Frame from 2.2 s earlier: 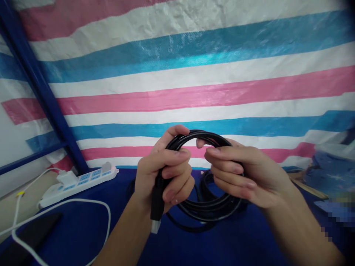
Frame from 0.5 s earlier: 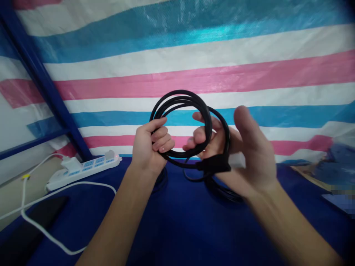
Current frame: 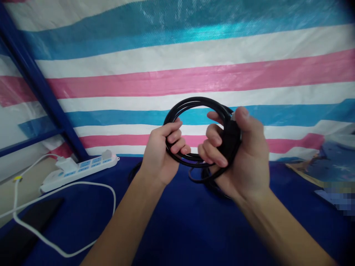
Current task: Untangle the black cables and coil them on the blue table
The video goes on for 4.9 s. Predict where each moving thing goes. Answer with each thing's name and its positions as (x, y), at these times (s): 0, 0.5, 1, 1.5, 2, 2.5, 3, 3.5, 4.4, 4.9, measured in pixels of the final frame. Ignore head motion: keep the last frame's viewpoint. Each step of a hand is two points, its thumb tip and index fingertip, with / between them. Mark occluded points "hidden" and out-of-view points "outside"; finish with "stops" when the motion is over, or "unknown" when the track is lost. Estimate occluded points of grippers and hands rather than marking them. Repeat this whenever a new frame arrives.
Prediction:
black HDMI cable: (199, 137) (203, 164) (190, 124) (216, 157) (230, 175) (230, 183) (223, 186) (225, 187) (224, 187) (226, 179)
left hand: (181, 122)/(177, 124) (199, 139)/(196, 133) (165, 116)/(155, 130) (191, 163)/(217, 146) (228, 152)/(231, 155) (151, 115)/(146, 141) (159, 124)/(154, 144) (157, 123)/(152, 142) (162, 122)/(159, 144) (226, 161)/(217, 153)
right hand: (230, 105)/(212, 113) (189, 136)/(197, 123) (220, 118)/(206, 111) (215, 132)/(213, 122) (222, 148)/(206, 137) (234, 160)/(213, 160) (225, 161)/(205, 161) (225, 161)/(205, 161) (224, 160)/(204, 160) (220, 152)/(215, 155)

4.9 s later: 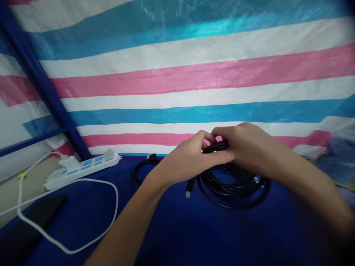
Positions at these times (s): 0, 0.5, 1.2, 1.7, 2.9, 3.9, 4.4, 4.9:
black HDMI cable: (230, 174) (215, 143) (228, 173) stops
black HDMI cable: (146, 171) (146, 171) (146, 171) (149, 175) (190, 235) (199, 200) (197, 207) (203, 216)
left hand: (231, 154)/(221, 146) (200, 128)/(193, 124) (227, 163)/(222, 156) (172, 185)/(176, 179) (185, 202)/(190, 189) (203, 195)/(203, 199) (184, 198)/(193, 191) (187, 199)/(183, 182)
right hand: (223, 147)/(219, 150) (211, 127)/(210, 131) (229, 165)/(227, 160) (233, 166)/(230, 154) (206, 213)/(200, 211) (207, 237)/(197, 209) (199, 239)/(189, 223) (216, 201)/(213, 224)

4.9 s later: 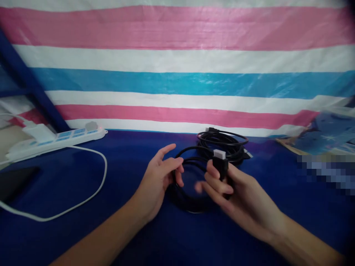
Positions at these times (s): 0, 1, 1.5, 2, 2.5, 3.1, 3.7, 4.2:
black HDMI cable: (197, 177) (207, 208) (198, 204) (188, 212) (194, 217) (189, 172) (204, 218) (206, 216)
left hand: (182, 158)/(177, 146) (185, 177)/(187, 167) (177, 172)/(180, 168) (184, 174)/(187, 171) (195, 190)/(196, 190) (169, 163)/(172, 165) (206, 180)/(206, 189) (195, 207)/(201, 175)
right hand: (217, 155)/(213, 178) (195, 184)/(194, 178) (195, 190)/(190, 169) (196, 197)/(184, 175) (201, 187)/(198, 187) (197, 178)/(191, 197) (188, 202)/(180, 187) (198, 183)/(198, 185)

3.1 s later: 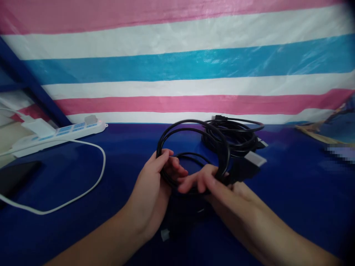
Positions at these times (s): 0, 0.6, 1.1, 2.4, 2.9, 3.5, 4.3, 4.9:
black HDMI cable: (194, 163) (211, 214) (214, 215) (216, 195) (181, 167) hidden (251, 29) hidden
left hand: (169, 152)/(173, 154) (215, 171)/(214, 181) (201, 204)/(209, 165) (202, 174)/(217, 205) (154, 132)/(141, 162) unknown
right hand: (203, 169)/(195, 192) (192, 197)/(183, 180) (205, 174)/(205, 177) (220, 176)/(217, 177) (220, 156)/(198, 161) unknown

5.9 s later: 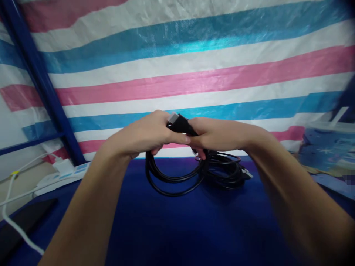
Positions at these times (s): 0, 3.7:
black HDMI cable: (176, 157) (211, 163)
left hand: (189, 142)/(180, 145) (221, 174)/(218, 168)
right hand: (187, 143)/(185, 150) (208, 153)/(209, 150)

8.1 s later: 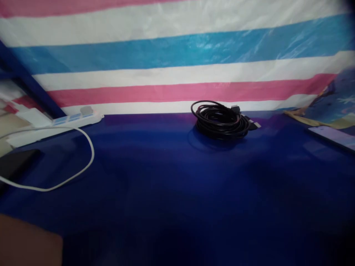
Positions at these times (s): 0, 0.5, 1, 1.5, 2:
black HDMI cable: (216, 113) (217, 115) (227, 99) (222, 100) (213, 66)

